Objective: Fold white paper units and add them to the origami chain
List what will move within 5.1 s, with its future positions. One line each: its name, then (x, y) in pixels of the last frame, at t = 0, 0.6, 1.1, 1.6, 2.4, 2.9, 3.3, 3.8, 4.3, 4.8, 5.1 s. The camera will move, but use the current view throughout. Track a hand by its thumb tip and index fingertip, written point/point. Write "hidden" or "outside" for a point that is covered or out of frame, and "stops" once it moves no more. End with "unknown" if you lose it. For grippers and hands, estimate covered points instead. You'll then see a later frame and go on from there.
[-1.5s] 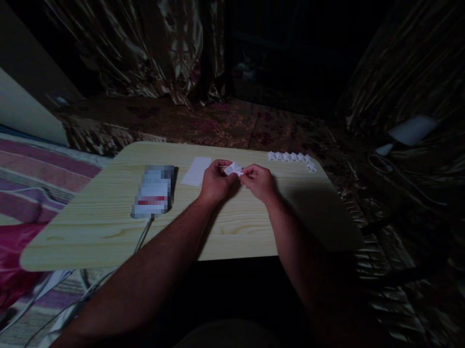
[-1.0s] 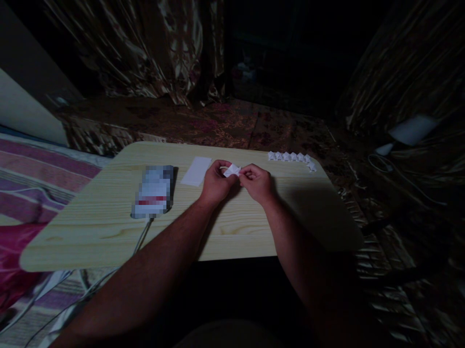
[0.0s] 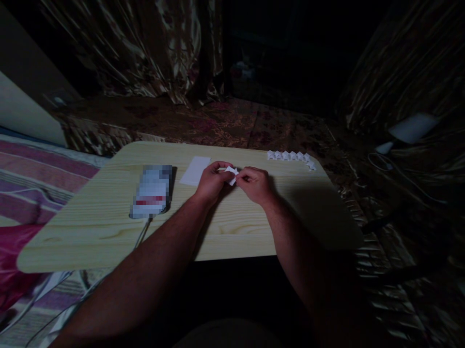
right hand: (240, 178)/(237, 181) (241, 178)/(236, 180) (240, 177)/(235, 180) (243, 170)/(244, 173) (240, 176)/(240, 177) (240, 178)/(241, 178) (241, 179)/(241, 180) (240, 175)/(242, 177) stops

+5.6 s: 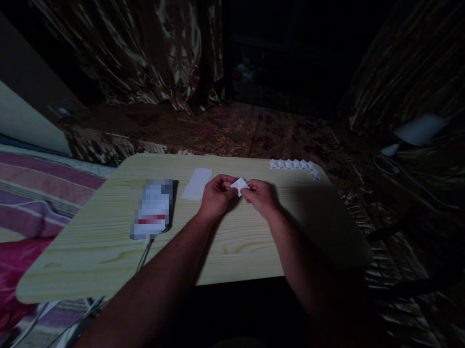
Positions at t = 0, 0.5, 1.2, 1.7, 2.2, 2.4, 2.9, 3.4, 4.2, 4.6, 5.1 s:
folded white paper unit: (240, 185) (239, 183) (239, 185) (241, 187) (241, 188) (240, 188) (239, 186) (240, 187) (239, 191) (243, 195) (243, 196)
left hand: (239, 190)/(235, 182) (239, 189)/(237, 184) (239, 188)/(237, 183) (241, 191)/(239, 185) (240, 191)/(239, 185) (240, 191)/(238, 184) (238, 189)/(235, 182) (240, 190)/(237, 184) (237, 189)/(234, 180) (243, 192)/(238, 182) (243, 195)/(241, 189)

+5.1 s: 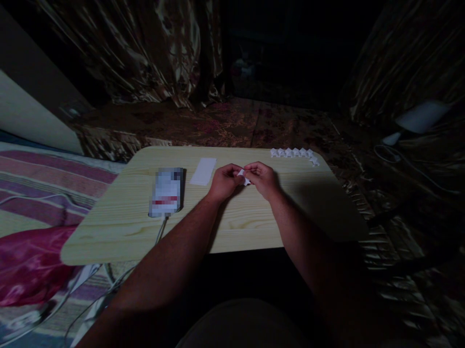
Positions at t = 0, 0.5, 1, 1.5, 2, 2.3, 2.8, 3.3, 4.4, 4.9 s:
folded white paper unit: (245, 178) (240, 176) (241, 169) stops
left hand: (245, 177)/(243, 173) (241, 174)/(236, 166) (244, 175)/(241, 174) (243, 175)/(241, 175) (244, 174)/(242, 175) (245, 175)/(244, 176) (243, 175)/(242, 176) stops

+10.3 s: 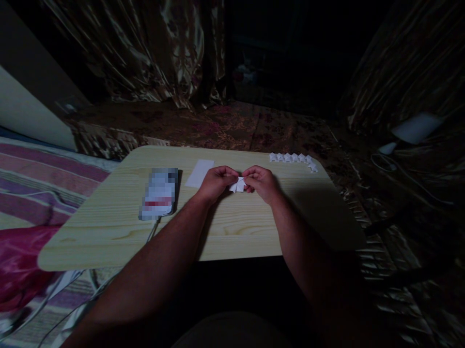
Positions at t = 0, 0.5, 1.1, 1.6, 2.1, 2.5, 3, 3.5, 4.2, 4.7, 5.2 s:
left hand: (239, 178)/(237, 176) (241, 182)/(239, 180) (242, 186)/(240, 181) (241, 187)/(237, 178) (241, 187)/(238, 178) (241, 188)/(238, 178) (242, 189)/(238, 178) (243, 188)/(237, 177) stops

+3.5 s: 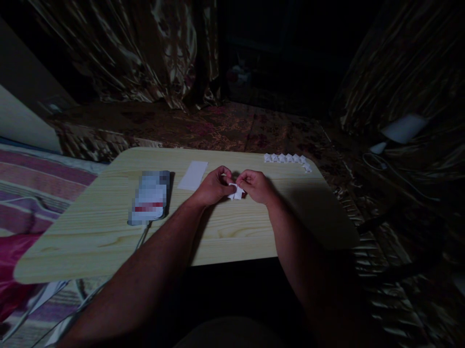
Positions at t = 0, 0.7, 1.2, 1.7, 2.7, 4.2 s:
folded white paper unit: (237, 192) (237, 193) (237, 192) (238, 190) (236, 189) (231, 178)

